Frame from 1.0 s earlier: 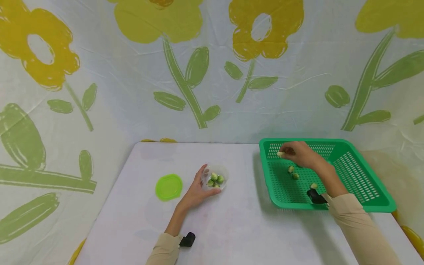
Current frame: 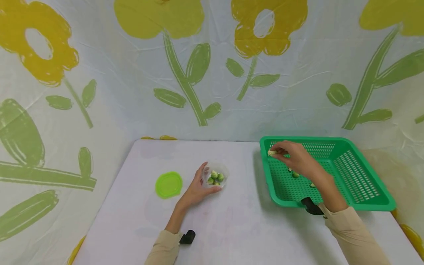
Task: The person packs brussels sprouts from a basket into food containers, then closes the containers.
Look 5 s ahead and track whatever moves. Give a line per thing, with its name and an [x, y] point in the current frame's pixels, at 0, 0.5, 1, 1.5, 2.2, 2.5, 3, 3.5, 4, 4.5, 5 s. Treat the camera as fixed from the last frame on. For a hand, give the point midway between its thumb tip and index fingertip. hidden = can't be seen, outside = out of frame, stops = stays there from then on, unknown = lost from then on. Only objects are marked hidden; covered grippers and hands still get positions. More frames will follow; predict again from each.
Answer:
small pale brussels sprout: [272, 153] [263, 157] [253, 159] [240, 162] [225, 168] [221, 171] [218, 175] [217, 178] stops
right hand: [274, 155] [264, 160] [254, 163] [241, 165] [225, 170] [222, 172] [220, 175] [219, 180] [219, 181] [220, 181] [221, 174]

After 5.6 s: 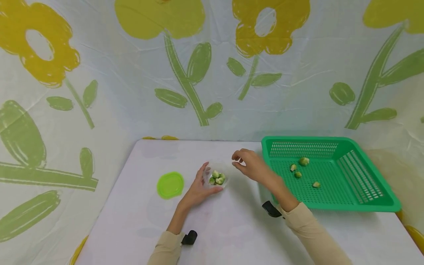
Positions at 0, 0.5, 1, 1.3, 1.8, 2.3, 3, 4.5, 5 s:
right hand: [234, 164] [248, 155] [263, 149] [272, 147] [281, 146] [289, 148] [301, 155] [304, 161] [304, 162]

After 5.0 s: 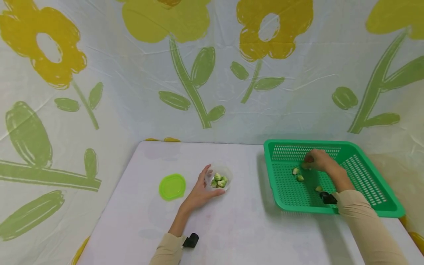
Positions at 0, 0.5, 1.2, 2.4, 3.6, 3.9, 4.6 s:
large green brussels sprout: [306, 165] [306, 162] [305, 157] [290, 155] [261, 158] [252, 160] [232, 166]
right hand: [306, 165] [307, 162] [306, 156] [292, 156] [264, 161] [255, 163] [232, 168]

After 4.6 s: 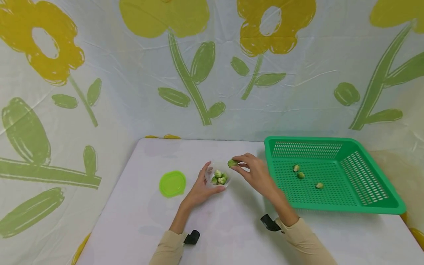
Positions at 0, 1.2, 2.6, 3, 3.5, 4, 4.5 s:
large green brussels sprout: [233, 163] [217, 176] [215, 180] [215, 180] [218, 179] [222, 180] [222, 180]
right hand: [233, 165] [217, 177] [212, 174] [211, 174] [216, 172] [225, 166] [239, 160]

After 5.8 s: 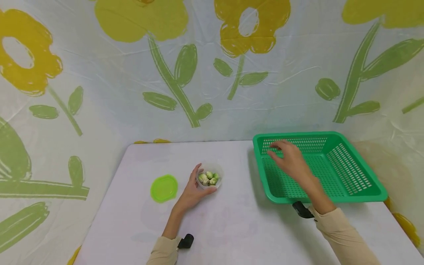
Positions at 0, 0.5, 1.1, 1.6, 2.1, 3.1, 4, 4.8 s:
small yellowish brussels sprout: [307, 179] [307, 179] [307, 179] [307, 179] [307, 179] [306, 178] [304, 166] [294, 160]
right hand: [271, 151] [286, 156] [300, 162] [304, 168] [307, 173] [309, 178] [305, 168] [295, 162]

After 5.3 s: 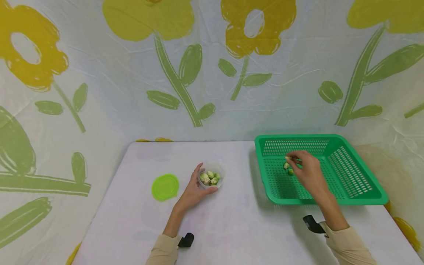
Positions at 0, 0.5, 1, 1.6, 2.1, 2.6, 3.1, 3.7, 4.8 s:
small yellowish brussels sprout: [288, 158] [275, 155] [260, 155] [242, 159] [229, 165] [221, 172] [216, 177] [214, 181] [214, 181]
right hand: [288, 159] [275, 156] [261, 157] [242, 160] [229, 167] [220, 173] [215, 177] [214, 182] [216, 179]

